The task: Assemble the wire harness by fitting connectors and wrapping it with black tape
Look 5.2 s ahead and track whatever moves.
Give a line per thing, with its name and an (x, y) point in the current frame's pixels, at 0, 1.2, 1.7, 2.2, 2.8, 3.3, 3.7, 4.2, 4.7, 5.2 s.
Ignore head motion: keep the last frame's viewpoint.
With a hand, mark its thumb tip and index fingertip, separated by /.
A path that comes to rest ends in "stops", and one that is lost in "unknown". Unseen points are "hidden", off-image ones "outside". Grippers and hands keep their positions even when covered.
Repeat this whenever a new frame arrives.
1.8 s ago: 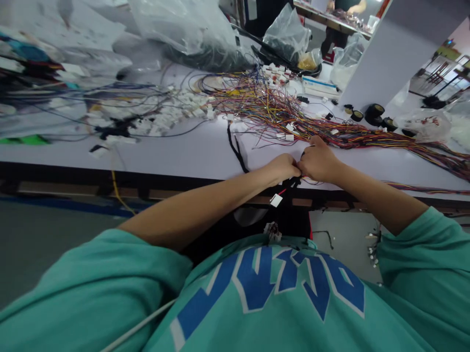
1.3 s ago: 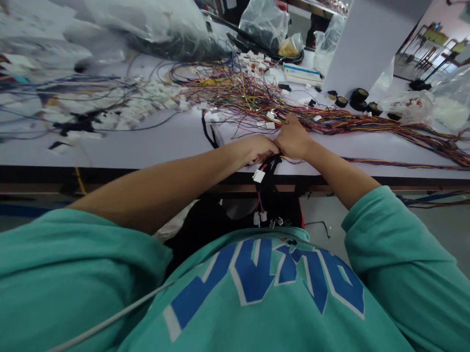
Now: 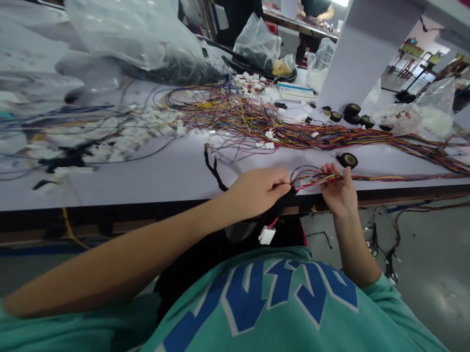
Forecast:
multicolored wire harness with black taped branches and white connectors: (300, 184) (306, 204) (310, 202) (299, 206) (293, 207) (296, 212) (296, 208) (297, 209) (295, 204) (296, 204)
left hand: (285, 190)/(284, 197) (318, 192)/(314, 204) (312, 197)/(309, 210) (300, 199)/(296, 208) (288, 206)/(288, 203) (293, 218)/(293, 210) (301, 216)/(289, 203) (314, 214)/(305, 209) (303, 209)/(289, 201) (293, 208)/(288, 216)
right hand: (342, 165)/(334, 169) (331, 170)/(330, 170) (330, 175)/(331, 174) (320, 180)/(319, 183) (313, 181)/(312, 181) (313, 181)/(313, 182) (316, 180)/(313, 182) (320, 174)/(316, 181) (318, 174)/(312, 182) (315, 173)/(313, 178)

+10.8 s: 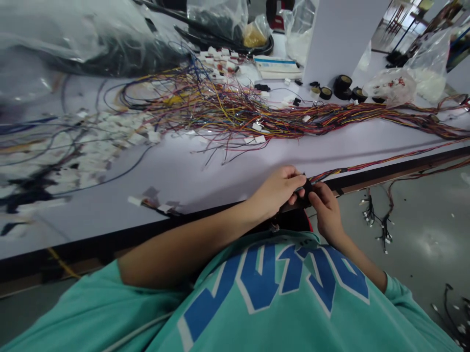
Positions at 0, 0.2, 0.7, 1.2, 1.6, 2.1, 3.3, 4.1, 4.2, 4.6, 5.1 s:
multicolored wire harness with black taped branches and white connectors: (308, 184) (308, 181) (303, 178) (302, 179) (297, 178) (299, 178) (291, 178) (293, 173) (294, 175) (296, 180) (289, 191)
black tape roll: (308, 196) (306, 198) (297, 161) (303, 157) (309, 160) (307, 193) (308, 171) (283, 162) (285, 159) (289, 159) (294, 180)
left hand: (305, 179)/(304, 183) (304, 178)/(304, 182) (300, 175)/(303, 181) (305, 176)/(304, 173) (301, 173)/(301, 171) (297, 189)/(300, 180) (293, 175)/(298, 171) (287, 175)/(290, 173) (289, 179)/(288, 175) (296, 187)/(293, 185) (296, 183)/(295, 185)
right hand: (309, 194)/(306, 190) (303, 186)/(300, 180) (302, 177)/(298, 173) (315, 180)/(312, 176) (309, 168)/(316, 142) (298, 190)/(303, 182) (325, 193)/(327, 180) (290, 174)/(285, 169) (291, 174)/(287, 166) (293, 173)/(285, 165) (299, 203)/(310, 167)

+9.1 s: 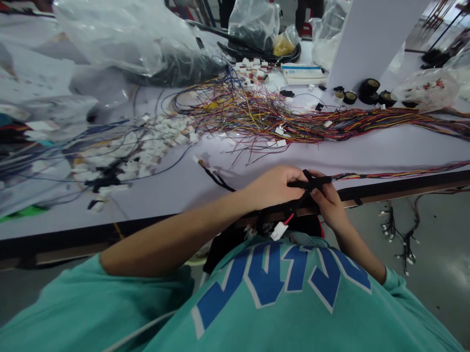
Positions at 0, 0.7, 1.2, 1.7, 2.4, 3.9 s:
multicolored wire harness with black taped branches and white connectors: (311, 184) (312, 177) (304, 180) (303, 179) (320, 183) (311, 183)
black tape roll: (308, 177) (300, 158) (310, 161) (313, 178) (314, 209) (295, 165)
left hand: (307, 195)/(311, 192) (309, 189)/(299, 184) (310, 180)/(310, 174) (303, 181)/(310, 176) (318, 194)/(316, 191) (312, 167)/(308, 176)
right hand: (309, 189)/(306, 174) (306, 172)/(308, 165) (306, 182)/(303, 168) (303, 199)/(307, 200) (310, 202)/(319, 207) (312, 186)/(308, 185)

